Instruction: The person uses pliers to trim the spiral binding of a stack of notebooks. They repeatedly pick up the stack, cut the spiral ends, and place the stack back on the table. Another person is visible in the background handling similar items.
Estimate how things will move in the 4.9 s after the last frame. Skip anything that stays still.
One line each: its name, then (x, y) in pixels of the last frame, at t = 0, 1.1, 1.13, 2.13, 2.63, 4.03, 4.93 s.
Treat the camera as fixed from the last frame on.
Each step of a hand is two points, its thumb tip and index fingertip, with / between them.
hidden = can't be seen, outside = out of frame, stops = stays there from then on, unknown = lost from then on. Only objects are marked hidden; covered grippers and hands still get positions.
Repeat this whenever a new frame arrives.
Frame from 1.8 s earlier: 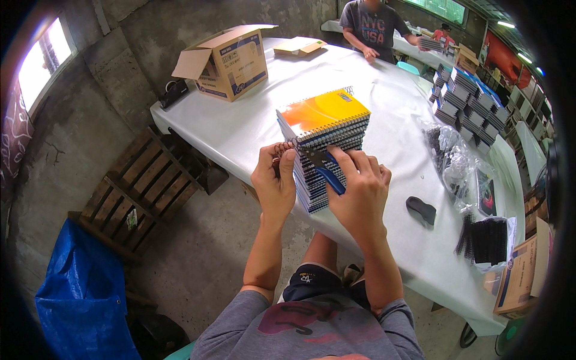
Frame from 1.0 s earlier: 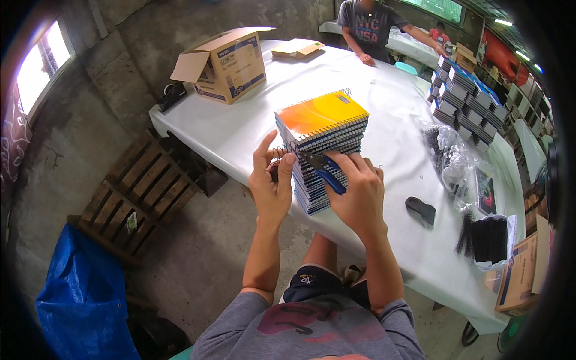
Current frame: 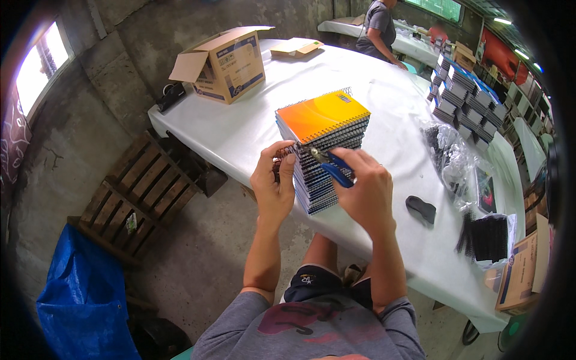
blue-handled cutting pliers: (331, 165) (409, 205) (415, 214) (441, 269) (452, 256) (327, 165) (323, 175)
bunch of black spiral offcuts: (281, 157) (351, 259) (356, 258) hidden hidden hidden hidden
left hand: (289, 156)/(284, 143) (352, 251)/(358, 254) (357, 250)/(362, 253) (473, 155)/(471, 160) (364, 228)/(369, 209) (288, 129)/(305, 121) (286, 130)/(303, 122)
right hand: (337, 179)/(335, 154) (399, 207)/(410, 198) (407, 216)/(417, 208) (437, 259)/(446, 256) (449, 255)/(457, 247) (321, 181)/(316, 158) (319, 187)/(321, 159)

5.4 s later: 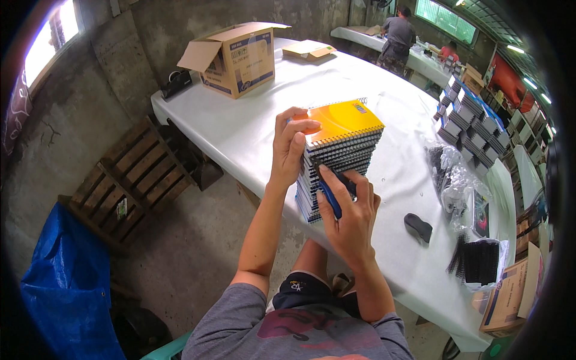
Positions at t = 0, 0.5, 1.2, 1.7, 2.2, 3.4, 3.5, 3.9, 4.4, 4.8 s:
blue-handled cutting pliers: (328, 185) (327, 188) (328, 187) (319, 195) (327, 189) (332, 182) (331, 182) (329, 182) (313, 200) (328, 194)
left hand: (300, 134)/(317, 127) (299, 134)/(317, 127) (297, 132)/(316, 125) (295, 132)/(315, 127) (292, 131)/(314, 126) (292, 130)/(313, 125) (292, 131)/(313, 125) (291, 130)/(313, 125) (287, 132)/(307, 124) (294, 142)/(309, 125)
right hand: (321, 199)/(324, 172) (324, 199)/(323, 177) (322, 200)/(324, 175) (324, 197)/(319, 177) (323, 203)/(324, 180) (323, 199)/(319, 178) (319, 200)/(318, 179) (320, 200)/(318, 179) (321, 201)/(314, 182) (319, 202)/(321, 178)

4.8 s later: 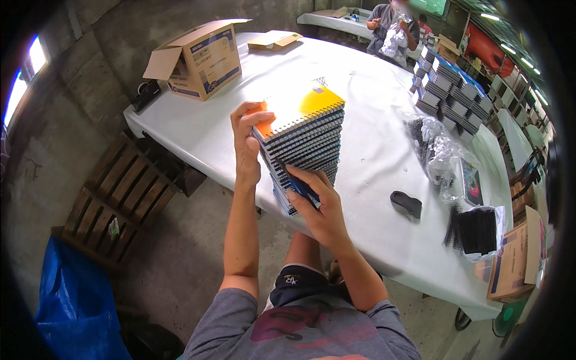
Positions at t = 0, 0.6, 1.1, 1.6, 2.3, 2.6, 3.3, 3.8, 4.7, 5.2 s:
blue-handled cutting pliers: (300, 185) (300, 188) (298, 184) (297, 183) (300, 188) (299, 186) (297, 193) (299, 192) (301, 198) (302, 198)
right hand: (291, 195)/(290, 170) (297, 203)/(293, 182) (293, 197)/(288, 176) (293, 197)/(287, 177) (295, 200)/(292, 179) (296, 198)/(290, 179) (291, 198)/(288, 178) (293, 204)/(292, 182) stops

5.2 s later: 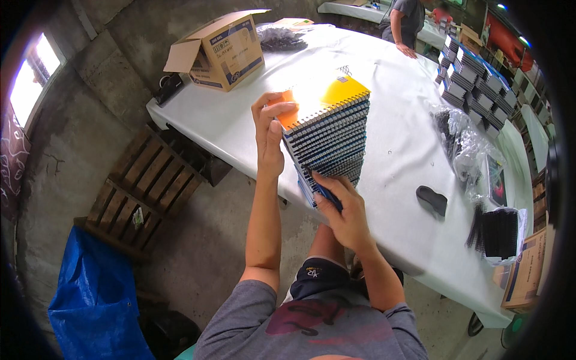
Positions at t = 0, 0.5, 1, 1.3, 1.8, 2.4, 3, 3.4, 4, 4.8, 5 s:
blue-handled cutting pliers: (326, 191) (326, 190) (326, 197) (327, 198) (326, 198) (328, 197) (323, 203) (327, 200) (328, 206) stops
right hand: (319, 196)/(315, 176) (323, 202)/(318, 182) (322, 197)/(317, 178) (321, 202)/(319, 181) (319, 203)/(315, 184) (323, 207)/(320, 189) (320, 206)/(318, 186) (323, 210)/(319, 191) stops

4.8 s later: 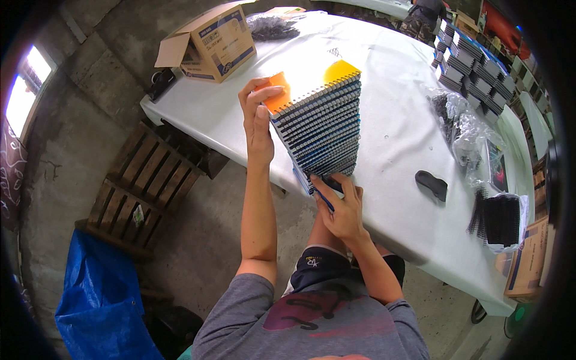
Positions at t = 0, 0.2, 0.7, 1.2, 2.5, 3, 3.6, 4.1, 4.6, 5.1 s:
left hand: (257, 109)/(277, 90) (257, 110)/(276, 91) (255, 109)/(274, 89) (256, 109)/(275, 90) (255, 108)/(275, 89) (255, 109)/(275, 90) (253, 108)/(271, 88) (250, 109)/(267, 86) stops

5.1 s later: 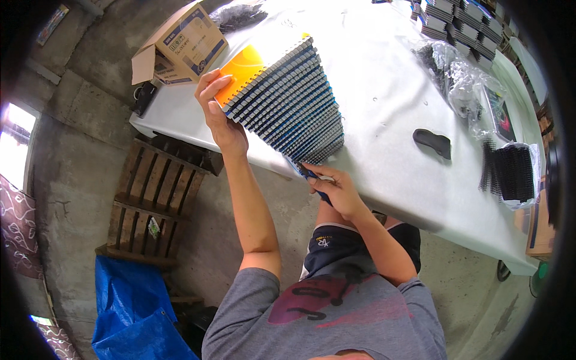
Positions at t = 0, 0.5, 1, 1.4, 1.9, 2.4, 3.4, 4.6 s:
right hand: (310, 185)/(303, 167) (317, 186)/(305, 172) (317, 185)/(305, 169) (317, 187)/(309, 172) (316, 187)/(308, 173) (318, 189)/(310, 174) (321, 185)/(311, 172) (322, 191)/(312, 177)

